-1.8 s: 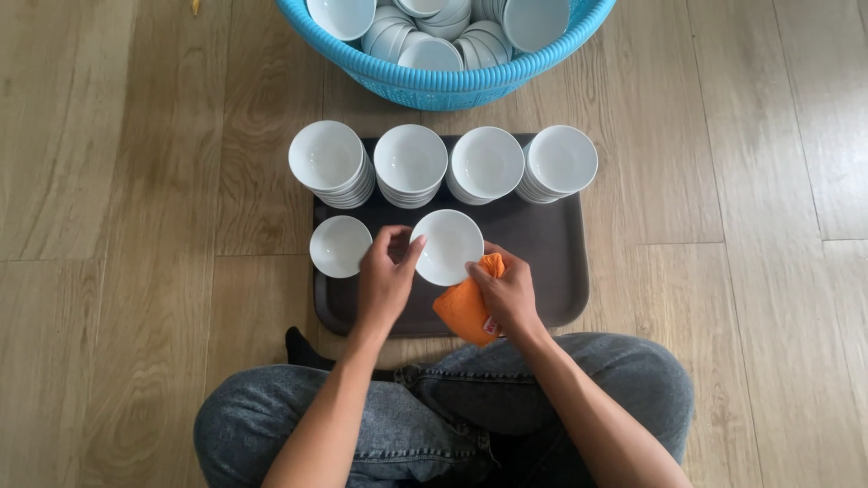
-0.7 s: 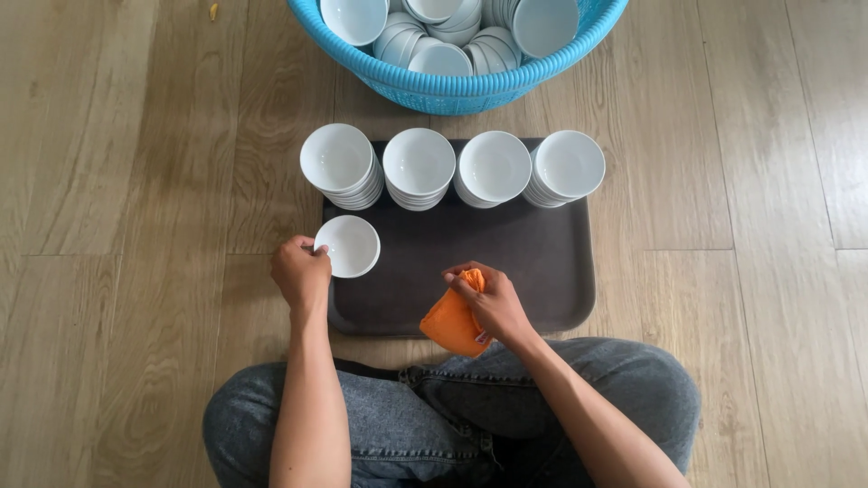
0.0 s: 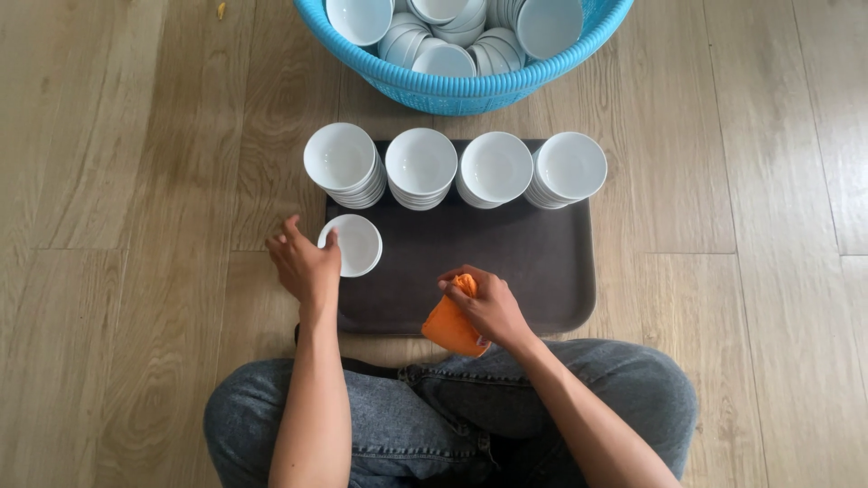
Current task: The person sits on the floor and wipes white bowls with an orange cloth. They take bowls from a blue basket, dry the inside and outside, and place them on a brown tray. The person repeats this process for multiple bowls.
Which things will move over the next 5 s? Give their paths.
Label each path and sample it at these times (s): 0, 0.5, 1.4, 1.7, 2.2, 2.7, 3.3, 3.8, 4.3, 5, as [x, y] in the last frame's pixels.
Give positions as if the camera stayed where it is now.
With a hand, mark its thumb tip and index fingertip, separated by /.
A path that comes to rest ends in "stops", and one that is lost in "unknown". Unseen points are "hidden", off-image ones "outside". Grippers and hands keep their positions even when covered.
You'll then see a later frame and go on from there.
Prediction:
orange cloth: [453, 323] [456, 335] [449, 332] [453, 332] [453, 330] [540, 238] [460, 287] [507, 255] [450, 285] [469, 257]
white bowl: [438, 5] [438, 5] outside outside [400, 78] [437, 256] [447, 263] [441, 249] [456, 259] [441, 269]
left hand: [335, 234]/[301, 220] [457, 56]/[470, 55] [425, 17]/[431, 16] outside [330, 29]/[408, 51] [420, 235]/[428, 221] [431, 236]/[443, 242] [417, 224]/[437, 229] [429, 239]/[442, 236] [442, 224]/[462, 246]
right hand: [439, 284]/[440, 278] [435, 304]/[435, 297] [428, 306]/[432, 303] [430, 304]/[433, 302] [437, 290]/[435, 292] [524, 253]/[549, 249] [463, 309]/[449, 279] [505, 267]/[531, 270] [465, 315]/[432, 261] [469, 288]/[433, 262]

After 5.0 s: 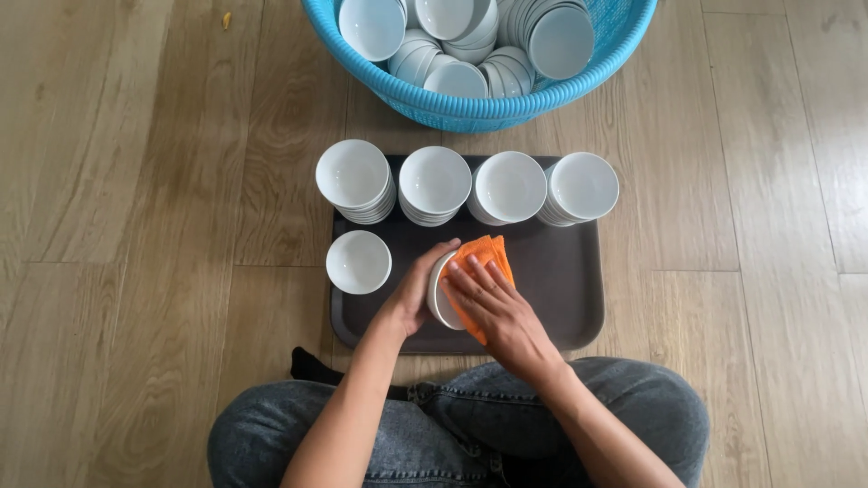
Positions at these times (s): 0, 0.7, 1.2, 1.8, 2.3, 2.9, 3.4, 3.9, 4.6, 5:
orange cloth: [481, 275] [486, 298] [493, 295] [497, 292] [480, 278] [499, 280] [466, 305] [477, 287] [476, 293] [530, 303]
white bowl: [453, 287] [447, 264] [479, 289] [458, 278] [459, 281] [450, 277] [459, 276] [453, 287] [461, 273] [475, 280]
left hand: [454, 241]/[472, 263] [430, 240]/[452, 230] [458, 267]/[489, 255] [439, 246]/[464, 245] [447, 247]/[465, 256] [437, 257]/[454, 244] [434, 251]/[466, 243] [459, 246]/[469, 271] [451, 238]/[468, 241] [469, 259]/[469, 254]
right hand: [480, 306]/[446, 281] [494, 295]/[495, 278] [483, 294]/[486, 277] [514, 305]/[492, 291] [482, 320]/[448, 283] [507, 306]/[509, 288] [466, 326]/[445, 299] [467, 304]/[451, 283] [453, 321]/[451, 288] [508, 288]/[506, 262]

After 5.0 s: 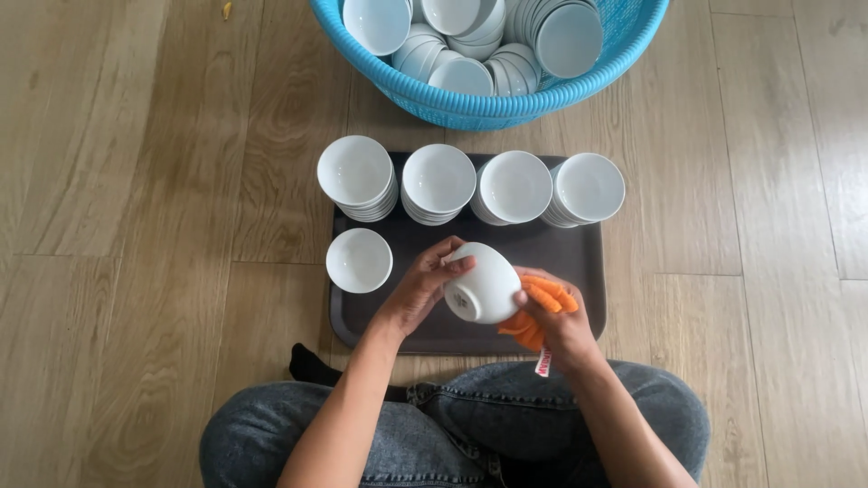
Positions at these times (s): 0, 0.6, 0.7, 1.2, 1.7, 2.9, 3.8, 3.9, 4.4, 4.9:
orange cloth: [536, 306] [525, 267] [518, 267] [535, 272] [472, 296] [480, 296] [526, 285] [513, 287] [489, 300] [535, 295]
white bowl: [480, 282] [497, 279] [495, 282] [485, 276] [472, 259] [461, 257] [481, 272] [475, 265] [489, 268] [487, 294]
left hand: [474, 260]/[474, 255] [488, 259]/[494, 274] [493, 258]/[497, 251] [456, 242]/[475, 246] [418, 232]/[477, 226] [389, 224]/[457, 222] [439, 230]/[473, 243] [436, 228]/[469, 236] [451, 247]/[495, 252] [451, 251]/[478, 285]
right hand: [514, 291]/[511, 264] [514, 279]/[517, 232] [504, 286]/[506, 238] [531, 271]/[524, 232] [456, 334]/[447, 291] [453, 334]/[462, 288] [514, 289]/[533, 241] [495, 300]/[535, 245] [464, 338]/[465, 286] [535, 287]/[516, 248]

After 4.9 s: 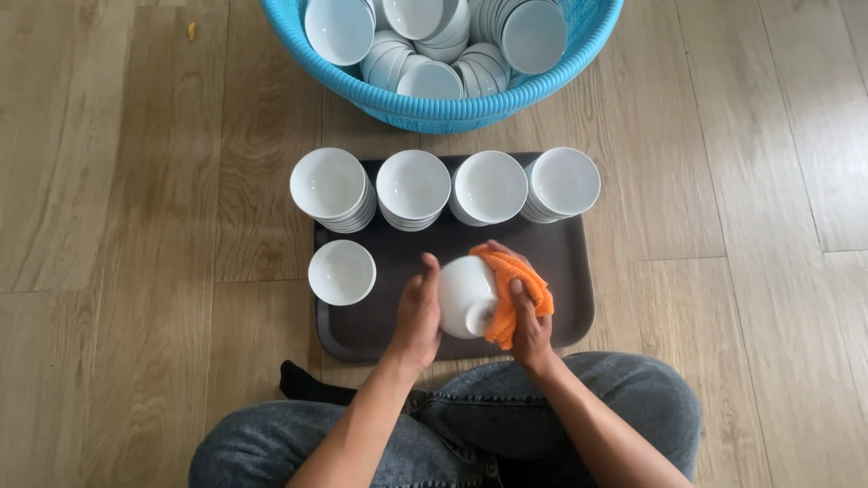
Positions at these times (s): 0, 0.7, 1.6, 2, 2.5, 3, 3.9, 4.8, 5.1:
orange cloth: [514, 293] [463, 308] [465, 291] [478, 298] [517, 284] [498, 317] [519, 277] [499, 303] [469, 280]
white bowl: [468, 296] [468, 282] [431, 255] [455, 278] [480, 302] [462, 322] [450, 277] [447, 285] [443, 286]
left hand: [428, 256]/[459, 287] [425, 259]/[473, 271] [378, 229]/[424, 227] [447, 264]/[483, 277] [466, 277]/[458, 327] [449, 265]/[449, 322] [416, 234]/[458, 244] [441, 251]/[455, 257] [441, 246]/[458, 257]
right hand: [513, 285]/[493, 247] [448, 351]/[431, 295] [462, 340]/[444, 293] [472, 342]/[454, 278] [517, 272]/[497, 260] [477, 310]/[471, 299] [521, 292]/[533, 249] [504, 301]/[494, 295] [460, 311]/[440, 280]

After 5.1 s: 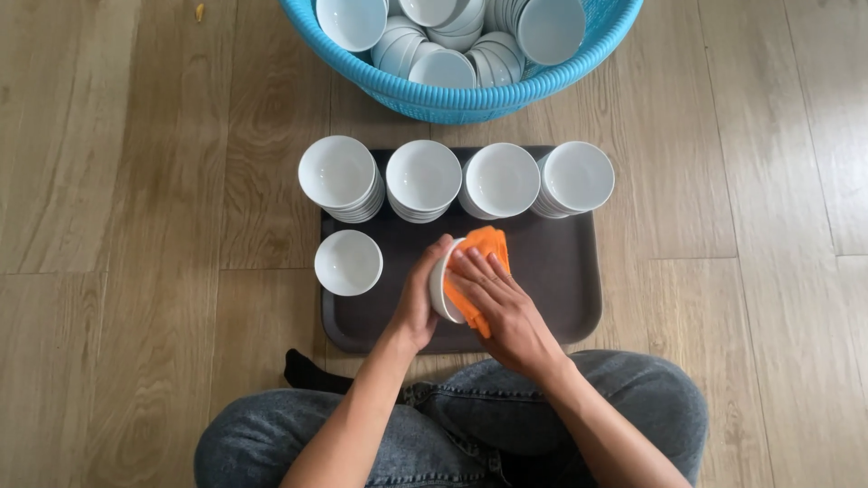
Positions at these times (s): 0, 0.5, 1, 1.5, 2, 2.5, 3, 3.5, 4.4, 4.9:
orange cloth: [479, 274] [490, 318] [505, 324] [498, 321] [491, 332] [489, 336] [485, 338] [472, 356] stops
white bowl: [452, 279] [448, 275] [439, 261] [475, 257] [397, 271] [349, 258] [347, 258] stops
left hand: [451, 239]/[467, 251] [471, 264]/[460, 234] [399, 234]/[438, 216] [458, 285]/[453, 216] [415, 318]/[409, 236] [373, 290]/[342, 226] [374, 289]/[342, 226] [402, 185]/[390, 183] [458, 100]/[449, 93] [441, 32]/[434, 26]
right hand: [468, 306]/[449, 273] [474, 297]/[478, 292] [508, 282]/[502, 256] [499, 281]/[504, 240] [470, 292]/[465, 264] [464, 296]/[460, 281] [459, 302]/[455, 288] [448, 348]/[440, 308] stops

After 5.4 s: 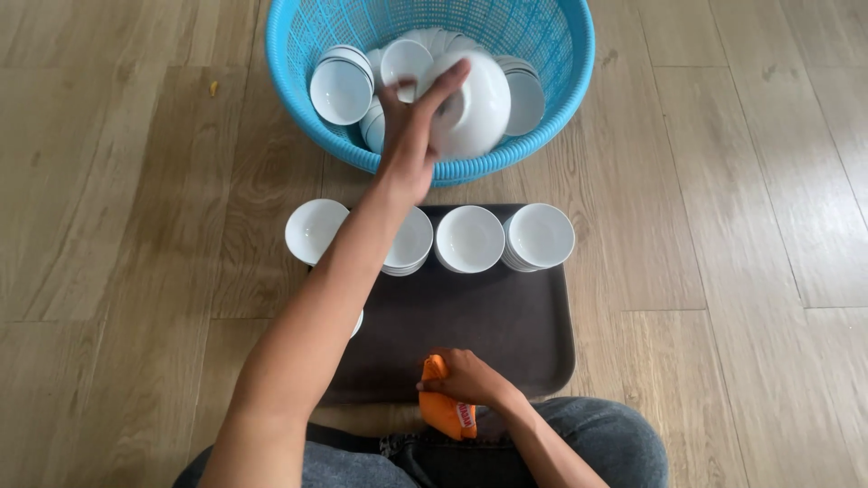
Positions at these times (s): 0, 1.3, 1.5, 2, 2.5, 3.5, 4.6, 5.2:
orange cloth: [445, 400] [409, 329] [411, 323] [434, 334] [412, 313] [450, 297] [477, 289] [431, 333]
white bowl: [464, 104] [410, 296] [407, 294] [396, 304] [407, 315] [406, 300] [399, 306] [409, 319]
left hand: [453, 75]/[420, 71] [378, 264]/[410, 268] [383, 261]/[406, 259] [396, 287]/[406, 272] [392, 262]/[425, 272] [374, 275]/[399, 265] [379, 268]/[408, 272] [412, 291]/[425, 283]
right hand: [420, 387]/[428, 376] [418, 358]/[389, 316] [430, 347]/[399, 320] [416, 334]/[412, 313] [425, 342]/[406, 306] [452, 309]/[457, 286] [460, 308]/[468, 297] [411, 341]/[429, 355]

